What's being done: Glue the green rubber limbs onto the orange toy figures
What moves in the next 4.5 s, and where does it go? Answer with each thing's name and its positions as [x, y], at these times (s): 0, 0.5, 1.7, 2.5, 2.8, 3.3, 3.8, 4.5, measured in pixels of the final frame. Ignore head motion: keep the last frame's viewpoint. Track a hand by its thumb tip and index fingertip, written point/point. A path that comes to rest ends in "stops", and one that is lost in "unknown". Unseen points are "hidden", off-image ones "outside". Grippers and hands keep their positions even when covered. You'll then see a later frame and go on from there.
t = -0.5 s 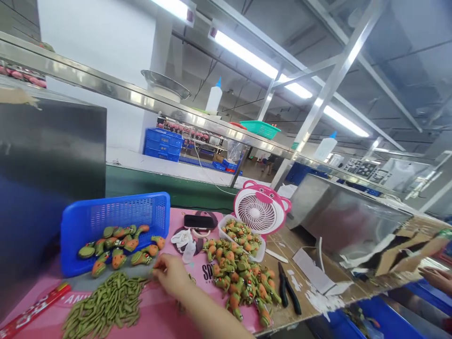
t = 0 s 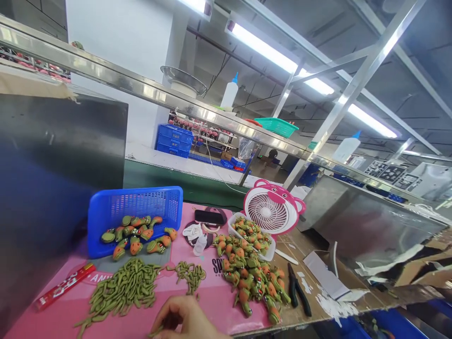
green rubber limb: [155, 333] outside outside outside outside hidden hidden outside
right hand: outside/[151, 337] outside outside outside outside outside outside outside

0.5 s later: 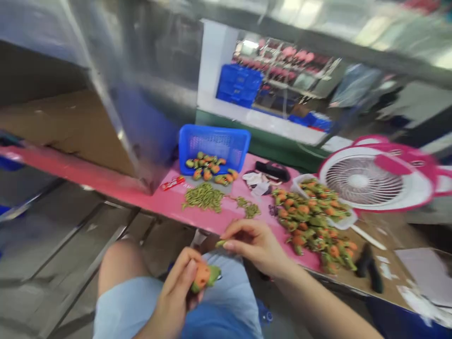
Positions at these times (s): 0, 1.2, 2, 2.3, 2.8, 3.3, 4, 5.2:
clear plastic glue bottle: [260, 189] [260, 189] [260, 189] [260, 189] [260, 189] [260, 189] [260, 189] [242, 242]
orange and green toy figure: [206, 276] [202, 285] [200, 291] [198, 293] [197, 291] [198, 287] [180, 277] [184, 290]
green rubber limb: [220, 244] [206, 272] [209, 277] [206, 287] hidden hidden [195, 283] [180, 271]
left hand: [197, 264]/[199, 275] [200, 260]/[197, 281] [198, 265]/[197, 284] [200, 268]/[202, 289] [201, 258]/[197, 287] [201, 257]/[194, 287] [177, 283]/[187, 265] [179, 271]/[180, 289]
right hand: [217, 248]/[217, 244] [206, 270]/[207, 273] [214, 269]/[200, 259] [205, 273]/[223, 295] [206, 280]/[215, 304] [205, 277]/[213, 300] [254, 240]/[242, 231] [240, 249]/[241, 235]

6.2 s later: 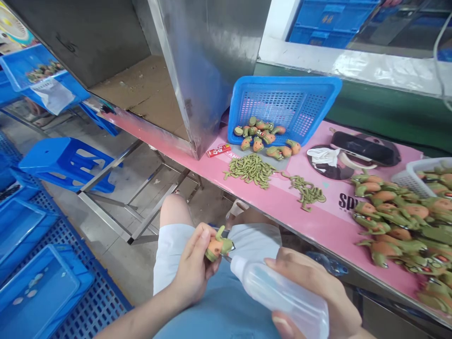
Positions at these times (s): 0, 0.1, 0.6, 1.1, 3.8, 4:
clear plastic glue bottle: [281, 293] [280, 293] [277, 292] [277, 289] [344, 162] [344, 162]
right hand: [279, 311]/[269, 262] [277, 311]/[265, 263] [271, 307]/[262, 265] [277, 306]/[267, 264] [307, 168]/[310, 170] [300, 173]/[298, 175]

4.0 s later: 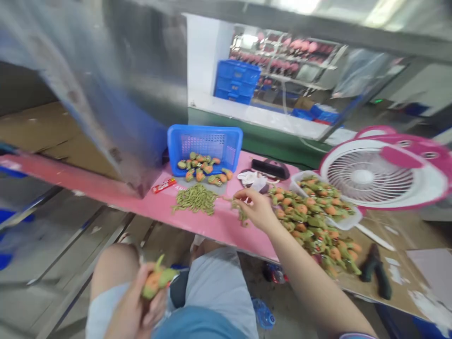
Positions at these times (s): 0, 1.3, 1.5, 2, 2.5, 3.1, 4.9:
orange and green toy figure: hidden [189, 291] [189, 292] [185, 293] [176, 295] [179, 294] [329, 231]
green rubber limb: [234, 202] [181, 282] [181, 282] [185, 279] [178, 277] [175, 278] hidden
right hand: [231, 200]/[231, 201] [189, 277]/[184, 285] [189, 277]/[186, 285] [199, 276]/[186, 272] [178, 314]/[200, 307] [177, 312]/[201, 307] [312, 218]/[324, 217]

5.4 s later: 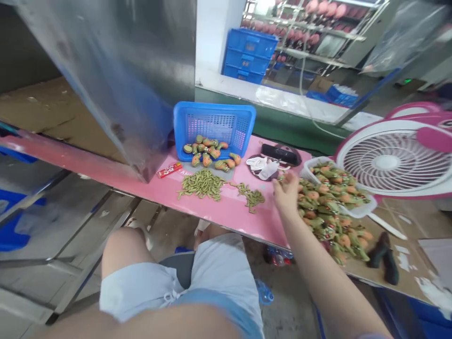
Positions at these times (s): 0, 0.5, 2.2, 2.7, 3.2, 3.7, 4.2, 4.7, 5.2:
clear plastic glue bottle: [268, 170] [272, 164] hidden [238, 281] outside outside outside outside [206, 336]
right hand: [276, 177]/[286, 171] [262, 167]/[265, 164] unknown

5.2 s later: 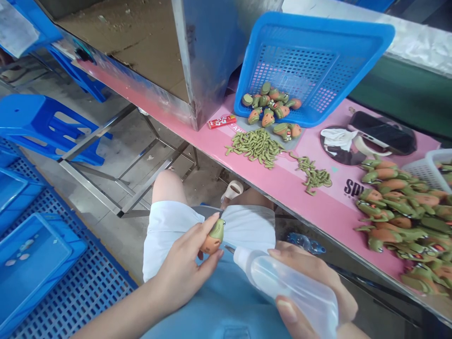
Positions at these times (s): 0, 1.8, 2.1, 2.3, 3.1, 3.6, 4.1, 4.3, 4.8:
clear plastic glue bottle: [287, 285] [358, 153] stops
orange and green toy figure: [213, 237] hidden [207, 222] [213, 235] [224, 246] [228, 242] [228, 249] [227, 245] [230, 258]
green rubber limb: hidden hidden hidden hidden [228, 257] [228, 257] [228, 258] [233, 258] [247, 274]
right hand: [284, 292]/[279, 258] [344, 155]/[371, 150] [293, 156]/[294, 157] [297, 149]/[297, 152] [241, 262]/[231, 265] [239, 263]/[232, 270] [239, 263]/[230, 273] [244, 266]/[238, 240] [237, 234]/[251, 252]

